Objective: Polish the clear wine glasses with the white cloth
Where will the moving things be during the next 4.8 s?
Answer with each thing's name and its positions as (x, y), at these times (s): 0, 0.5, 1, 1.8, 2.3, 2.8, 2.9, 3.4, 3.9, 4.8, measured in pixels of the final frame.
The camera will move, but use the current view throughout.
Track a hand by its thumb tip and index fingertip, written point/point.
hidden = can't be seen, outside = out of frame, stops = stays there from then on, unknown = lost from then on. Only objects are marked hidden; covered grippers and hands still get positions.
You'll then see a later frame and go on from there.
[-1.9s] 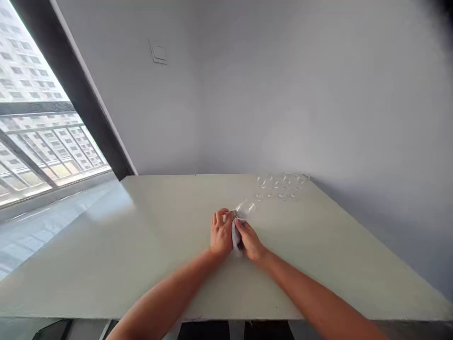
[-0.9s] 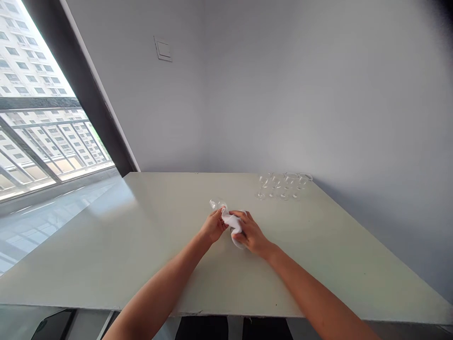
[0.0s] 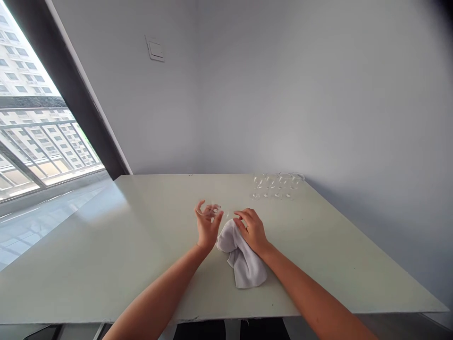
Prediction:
white cloth: (242, 257) (247, 263) (246, 264) (247, 242) (229, 240) (222, 207) (216, 202) (139, 196) (74, 230) (187, 251)
clear wine glass: (214, 212) (249, 201) (248, 188) stops
left hand: (222, 213)/(207, 203) (242, 233)/(242, 227) (241, 233)/(245, 232) (226, 217)/(232, 215) (219, 228)/(222, 216) (232, 218)/(228, 206) (226, 212)/(223, 201) (155, 198)/(147, 194) (102, 223)/(89, 221) (193, 275)/(197, 248)
right hand: (236, 219)/(233, 214) (242, 208)/(241, 212) (246, 195)/(244, 197) (259, 248)/(262, 250) (242, 245)/(238, 246) (247, 235)/(246, 241) (247, 237)/(246, 242) (247, 236)/(246, 241) (245, 239)/(244, 245) (245, 242)/(245, 248)

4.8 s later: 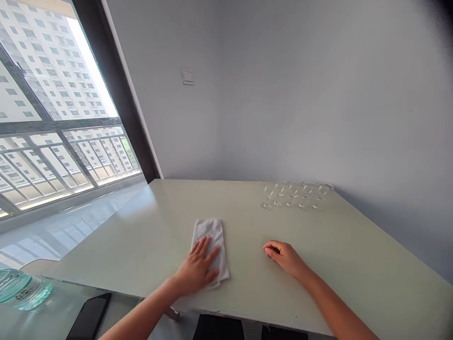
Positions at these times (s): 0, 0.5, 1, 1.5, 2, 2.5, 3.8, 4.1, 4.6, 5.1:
white cloth: (210, 249) (141, 242) (242, 250) (290, 243) (379, 251) (281, 239) (253, 240) (254, 242) (252, 240) (263, 251)
clear wine glass: (268, 196) (268, 196) (268, 196) (268, 196) (268, 196) (268, 196) (226, 191) (191, 191) (186, 190) (186, 190)
left hand: (216, 272)/(219, 248) (159, 243)/(150, 238) (235, 277)/(236, 249) (234, 272)/(230, 256) (237, 271)/(234, 258) (245, 263)/(248, 258) (231, 193)/(229, 193) (196, 191)/(195, 192) (223, 197)/(223, 194) (284, 200)/(279, 194)
right hand: (266, 249)/(266, 255) (271, 242)/(269, 247) (249, 264)/(238, 253) (282, 238)/(279, 229) (368, 240)/(371, 243) (272, 232)/(272, 230) (245, 238)/(242, 231) (245, 237)/(242, 232) (244, 238)/(241, 231) (248, 237)/(244, 236)

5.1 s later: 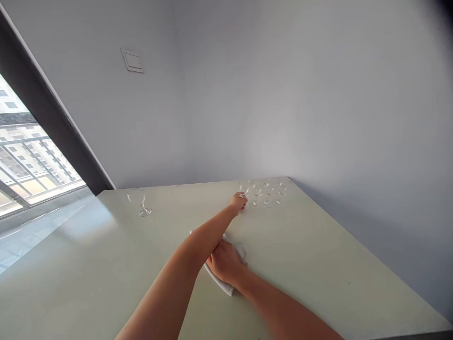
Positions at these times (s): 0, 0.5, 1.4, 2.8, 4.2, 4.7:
white cloth: (228, 264) (215, 257) (230, 265) (255, 251) (247, 259) (247, 259)
clear wine glass: (243, 195) (185, 209) (135, 213) stops
clear wine glass: (257, 194) (257, 194) (257, 194) (192, 209) (125, 227) (125, 227)
clear wine glass: (269, 193) (269, 193) (269, 193) (269, 193) (270, 195) (243, 196)
left hand: (250, 200)/(246, 195) (192, 209)/(191, 207) (177, 218)/(177, 212) (196, 223)/(200, 222) (119, 243)/(122, 234) (102, 243)/(92, 238)
right hand: (212, 251)/(209, 250) (208, 253)/(206, 245) (222, 243)/(225, 238) (253, 223)/(257, 225) (260, 209)/(259, 207) (238, 199)/(239, 196)

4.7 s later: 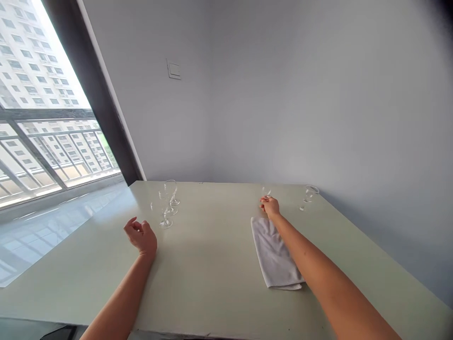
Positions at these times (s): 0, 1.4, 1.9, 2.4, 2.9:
clear wine glass: (266, 197) (154, 224) stops
clear wine glass: (309, 197) (308, 201) (249, 199) (171, 252) (156, 259)
left hand: (145, 222)/(137, 217) (159, 233)/(158, 227) (158, 236)/(160, 228) (137, 236)/(135, 230) (143, 260)/(142, 253)
right hand: (261, 200)/(261, 197) (301, 208)/(307, 202) (245, 202)/(244, 199) (173, 264)/(170, 259) (176, 263)/(172, 249)

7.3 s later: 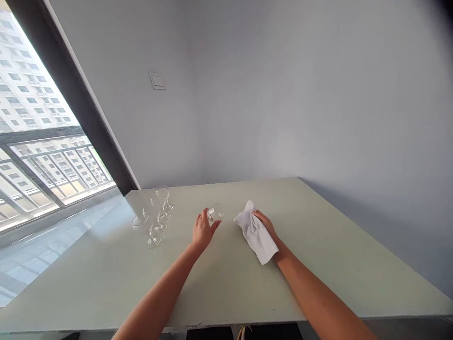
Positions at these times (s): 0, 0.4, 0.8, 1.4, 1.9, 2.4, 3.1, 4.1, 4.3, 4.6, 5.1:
white cloth: (256, 233) (241, 235) (232, 251) (238, 246) (241, 245) (237, 244) (231, 215) (232, 228) (234, 230) (230, 251) (233, 234)
clear wine glass: (213, 215) (221, 220) (223, 223) (229, 230) (230, 229) (231, 228) (225, 226) (233, 215) (236, 214) (223, 221) (218, 221)
left hand: (217, 221)/(209, 210) (225, 225)/(217, 211) (223, 228)/(221, 215) (230, 237)/(229, 227) (227, 234)/(227, 239) (229, 234)/(225, 237) (221, 230)/(217, 238) (225, 233)/(228, 214) (235, 239)/(230, 215) (228, 227)/(230, 217) (224, 223)/(224, 221)
right hand: (253, 214)/(255, 219) (241, 222)/(239, 210) (229, 239)/(224, 229) (237, 240)/(236, 241) (241, 239)/(242, 241) (238, 239)/(236, 237) (231, 237)/(225, 225) (236, 223)/(229, 221) (233, 225)/(230, 223) (233, 234)/(229, 236) (232, 232)/(228, 224)

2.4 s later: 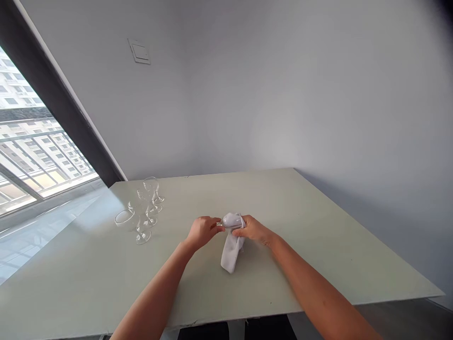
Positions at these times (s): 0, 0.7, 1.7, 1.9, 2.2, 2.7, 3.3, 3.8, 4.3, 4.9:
white cloth: (233, 239) (227, 209) (227, 222) (230, 224) (226, 247) (229, 229) (229, 229) (215, 232) (216, 248) (216, 248)
clear wine glass: (227, 223) (220, 221) (230, 210) (233, 208) (219, 216) (212, 215) (212, 216) (195, 212) (207, 215) (279, 187)
left hand: (224, 227)/(219, 229) (216, 222)/(211, 230) (220, 225)/(222, 206) (230, 232)/(225, 208) (224, 221)/(225, 209) (218, 215)/(218, 213) (217, 213)/(214, 208) (204, 207)/(197, 203) (218, 217)/(204, 206) (226, 223)/(220, 211)
right hand: (234, 233)/(231, 230) (226, 231)/(220, 218) (232, 216)/(223, 213) (229, 218)/(224, 215) (228, 227)/(224, 229) (227, 225)/(223, 216) (230, 218)/(227, 230) (211, 255)/(211, 254) (225, 227)/(221, 219) (272, 194)/(273, 199)

